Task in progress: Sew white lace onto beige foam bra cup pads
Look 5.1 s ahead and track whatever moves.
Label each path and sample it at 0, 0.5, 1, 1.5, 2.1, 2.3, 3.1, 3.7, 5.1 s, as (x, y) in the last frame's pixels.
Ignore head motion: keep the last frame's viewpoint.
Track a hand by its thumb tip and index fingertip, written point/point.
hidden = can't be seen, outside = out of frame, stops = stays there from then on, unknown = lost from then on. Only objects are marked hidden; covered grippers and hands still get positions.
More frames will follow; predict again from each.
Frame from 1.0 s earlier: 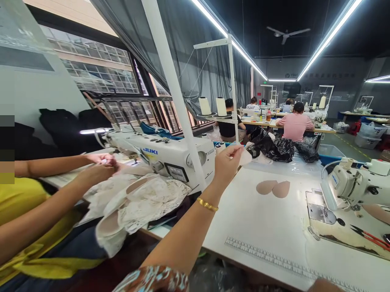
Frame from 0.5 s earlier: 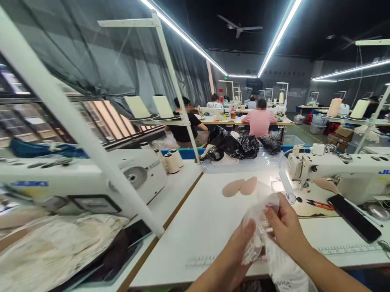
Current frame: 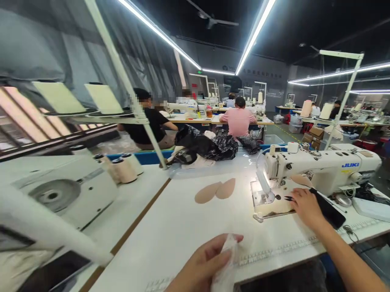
sheer white lace piece: (226, 264) (241, 269) (234, 236) (242, 237) (242, 244) (245, 227) (259, 241) (250, 254) (244, 229)
beige teardrop foam pad: (207, 193) (207, 193) (207, 193) (207, 193) (207, 193) (207, 193) (207, 193) (207, 193) (241, 222)
red-handled thread snips: (295, 200) (258, 230) (287, 207) (289, 200) stops
left hand: (237, 252)/(244, 239) (258, 256)/(259, 226) (198, 208)/(198, 198) (240, 225)/(239, 228) (241, 227)/(244, 228) (238, 222)/(246, 215) (245, 220)/(245, 230) (243, 237)/(234, 242) (236, 220)/(236, 220)
right hand: (291, 200)/(289, 202) (262, 231)/(263, 234) (289, 213)/(288, 208) (253, 217)/(247, 202) (253, 224)/(254, 228) (254, 222)/(255, 228) (261, 214)/(266, 220) (263, 214)/(268, 229) (259, 202)/(257, 217)

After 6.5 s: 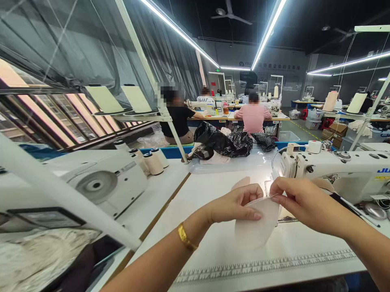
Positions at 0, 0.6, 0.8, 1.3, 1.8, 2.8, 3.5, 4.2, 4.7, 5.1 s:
sheer white lace piece: (257, 222) (262, 225) (261, 240) (273, 262) (270, 226) (274, 212) (274, 209) (278, 211) (281, 210) (282, 209)
beige teardrop foam pad: (257, 222) (261, 224) (258, 240) (267, 276) (267, 230) (275, 207) (275, 205) (278, 205) (281, 204) (283, 202)
left hand: (264, 219)/(257, 206) (265, 220)/(255, 214) (264, 234)/(264, 215) (263, 257)/(270, 228) (259, 221)/(247, 227) (268, 214)/(265, 220) (269, 215)/(263, 220) (274, 215)/(275, 219) (276, 210)/(275, 215) (278, 203)/(276, 209)
right hand: (274, 196)/(274, 203) (276, 199)/(275, 209) (275, 214)/(273, 221) (278, 230)/(281, 239) (279, 203)/(278, 212) (286, 209)/(278, 217) (290, 212)/(278, 216) (291, 216)/(280, 223) (290, 211)/(281, 212) (291, 206)/(284, 209)

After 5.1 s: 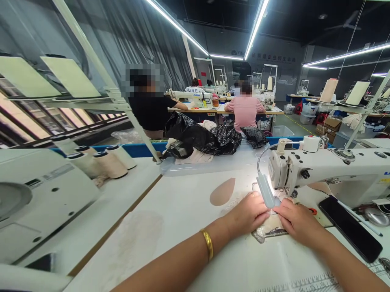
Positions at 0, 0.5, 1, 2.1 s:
sheer white lace piece: (272, 219) (270, 219) (258, 244) outside
beige teardrop foam pad: (272, 217) (270, 216) (258, 242) outside
left hand: (268, 213)/(265, 219) (265, 209)/(263, 213) (240, 240)/(252, 226) (233, 264)/(243, 257)
right hand: (283, 214)/(275, 217) (282, 214)/(274, 217) (259, 232)/(261, 212) (269, 275)/(276, 226)

